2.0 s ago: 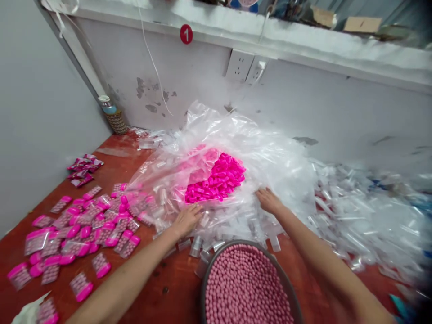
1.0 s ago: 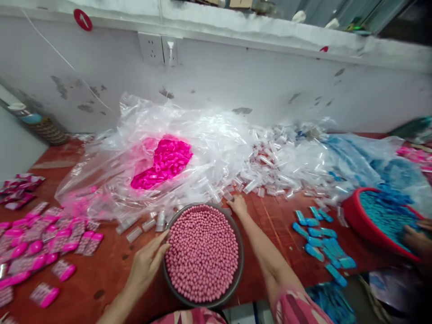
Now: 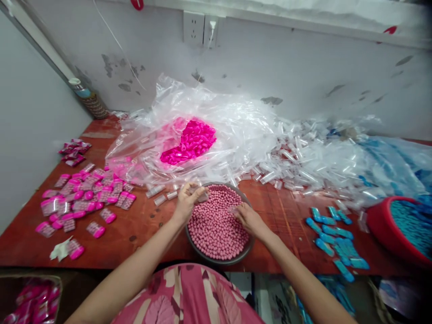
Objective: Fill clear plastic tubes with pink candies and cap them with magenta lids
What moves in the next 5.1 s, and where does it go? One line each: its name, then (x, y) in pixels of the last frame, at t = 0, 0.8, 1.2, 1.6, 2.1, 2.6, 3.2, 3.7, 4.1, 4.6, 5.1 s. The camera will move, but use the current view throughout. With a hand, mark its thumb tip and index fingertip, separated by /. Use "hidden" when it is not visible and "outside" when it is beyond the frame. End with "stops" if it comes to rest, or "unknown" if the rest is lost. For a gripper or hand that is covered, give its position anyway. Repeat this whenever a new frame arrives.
round gray bowl of pink candies: (219, 223) (219, 223) (219, 223) (219, 223) (219, 223) (219, 223) (221, 224) (196, 219) (184, 212) stops
clear plastic tube: (234, 212) (214, 217) (210, 210) (207, 212) (215, 208) (208, 211) (209, 212) (173, 204) (170, 195) (172, 192) (167, 187)
left hand: (202, 187)/(199, 186) (208, 205)/(215, 200) (185, 213)/(192, 214) (202, 218)/(204, 210) (210, 212)/(211, 208) (200, 213)/(202, 209) (203, 212)/(204, 211) (171, 201)/(171, 194) (165, 191)/(169, 186) (168, 192)/(174, 186) (162, 188)/(167, 184)
right hand: (235, 214)/(232, 212) (214, 220)/(211, 214) (213, 214)/(209, 214) (210, 216)/(208, 207) (216, 214)/(216, 204) (212, 214)/(210, 206) (239, 208)/(250, 197) (223, 206)/(223, 197) (190, 187)/(188, 175) (173, 194)/(170, 191) (182, 160)/(184, 157)

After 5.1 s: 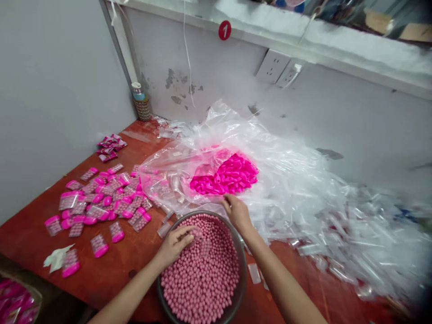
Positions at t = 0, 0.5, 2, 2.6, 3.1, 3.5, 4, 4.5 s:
clear plastic tube: (196, 235) (200, 217) (205, 248) (203, 243) (198, 241) (197, 238) (134, 222) hidden
magenta lid: hidden hidden (212, 243) (205, 230) (198, 228) (197, 226) (138, 211) hidden
clear plastic tube: hidden hidden hidden hidden hidden hidden (210, 250) (206, 260)
left hand: (192, 236)/(197, 229) (200, 217)/(202, 214) (211, 255)/(210, 259) (204, 238)/(205, 235) (198, 235)/(198, 234) (197, 230)/(199, 233) (140, 216)/(139, 209) (203, 262)/(209, 252)
right hand: (221, 202)/(221, 198) (218, 180)/(221, 178) (216, 257)/(212, 244) (201, 254)/(208, 223) (196, 250)/(198, 222) (192, 245)/(197, 220) (210, 246)/(213, 236) (207, 266)/(209, 248)

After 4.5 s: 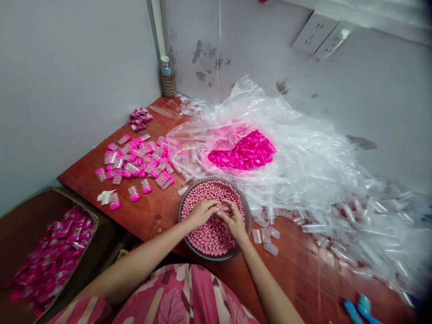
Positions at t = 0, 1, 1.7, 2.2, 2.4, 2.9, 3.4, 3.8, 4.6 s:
clear plastic tube: (221, 208) (214, 188) (224, 184) (224, 197) (224, 198) (220, 201) (220, 200) (187, 164) hidden
magenta lid: hidden hidden (235, 169) (230, 194) (229, 196) (224, 194) (221, 192) (190, 158) hidden
left hand: (218, 208)/(223, 203) (213, 185)/(216, 187) (224, 183)/(228, 182) (227, 201)/(229, 204) (226, 203)/(227, 206) (221, 198)/(226, 198) (221, 194)/(224, 193) (192, 164)/(189, 160) (209, 193)/(210, 188)
right hand: (221, 212)/(223, 202) (247, 144)/(245, 143) (240, 176)/(235, 171) (233, 204)/(226, 195) (231, 207)/(223, 194) (226, 208)/(222, 187) (219, 204)/(223, 185) (242, 210)/(245, 200) (244, 218)/(240, 213)

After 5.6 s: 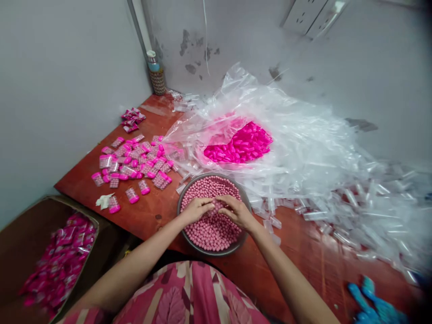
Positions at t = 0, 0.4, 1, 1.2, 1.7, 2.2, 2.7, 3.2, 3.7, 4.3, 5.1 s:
clear plastic tube: (217, 206) (217, 204) (212, 194) (211, 190) (207, 181) (215, 191) (215, 195) (210, 195) (204, 188) hidden hidden
magenta lid: hidden hidden hidden hidden (229, 152) (218, 185) (220, 191) (211, 186) (205, 180) hidden hidden
clear plastic tube: hidden hidden hidden hidden hidden hidden hidden hidden hidden (273, 240) (211, 202)
left hand: (214, 207)/(219, 206) (215, 202)/(221, 201) (210, 191)/(214, 190) (208, 188)/(213, 188) (206, 182)/(210, 182) (217, 193)/(221, 193) (217, 198)/(218, 203) (209, 191)/(212, 188) (202, 185)/(202, 181) (205, 188)/(205, 183) (196, 195)/(198, 188)
right hand: (221, 211)/(216, 199) (221, 209)/(218, 200) (229, 159)/(228, 158) (218, 147)/(220, 147) (229, 152)/(229, 153) (225, 193)/(218, 186) (223, 199)/(219, 183) (208, 203)/(212, 181) (202, 200)/(210, 178) (275, 244)/(275, 239) (212, 203)/(208, 202)

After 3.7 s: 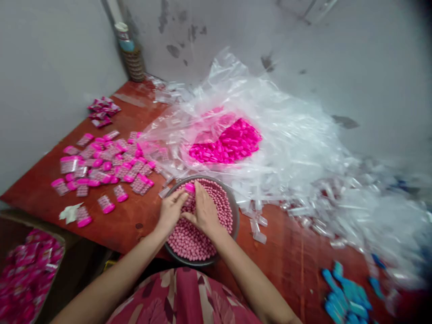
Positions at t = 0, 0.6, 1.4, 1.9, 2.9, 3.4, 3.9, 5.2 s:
clear plastic tube: hidden (259, 240) (198, 208) (201, 214) (183, 192) (190, 197) (199, 214) (197, 211)
magenta lid: hidden hidden hidden hidden hidden (196, 192) (205, 214) (204, 207)
left hand: (186, 194)/(186, 188) (188, 198)/(189, 190) (179, 205)/(182, 195) (198, 212)/(203, 208) (183, 194)/(187, 188) (193, 197)/(197, 190) (201, 213)/(206, 211) (199, 211)/(206, 205)
right hand: (186, 211)/(195, 186) (261, 244)/(262, 239) (198, 208)/(195, 207) (204, 219)/(203, 205) unknown

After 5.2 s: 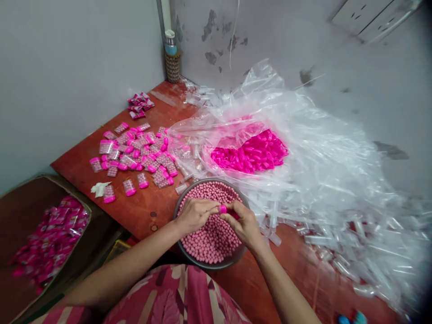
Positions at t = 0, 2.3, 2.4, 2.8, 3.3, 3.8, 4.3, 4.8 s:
clear plastic tube: (215, 211) hidden hidden (139, 296) (176, 268) (184, 241) (159, 164) hidden
magenta lid: (222, 209) hidden outside (144, 283) (182, 264) (190, 237) (163, 160) hidden
magenta lid: hidden hidden outside (161, 292) (193, 267) (222, 197) (236, 164) hidden

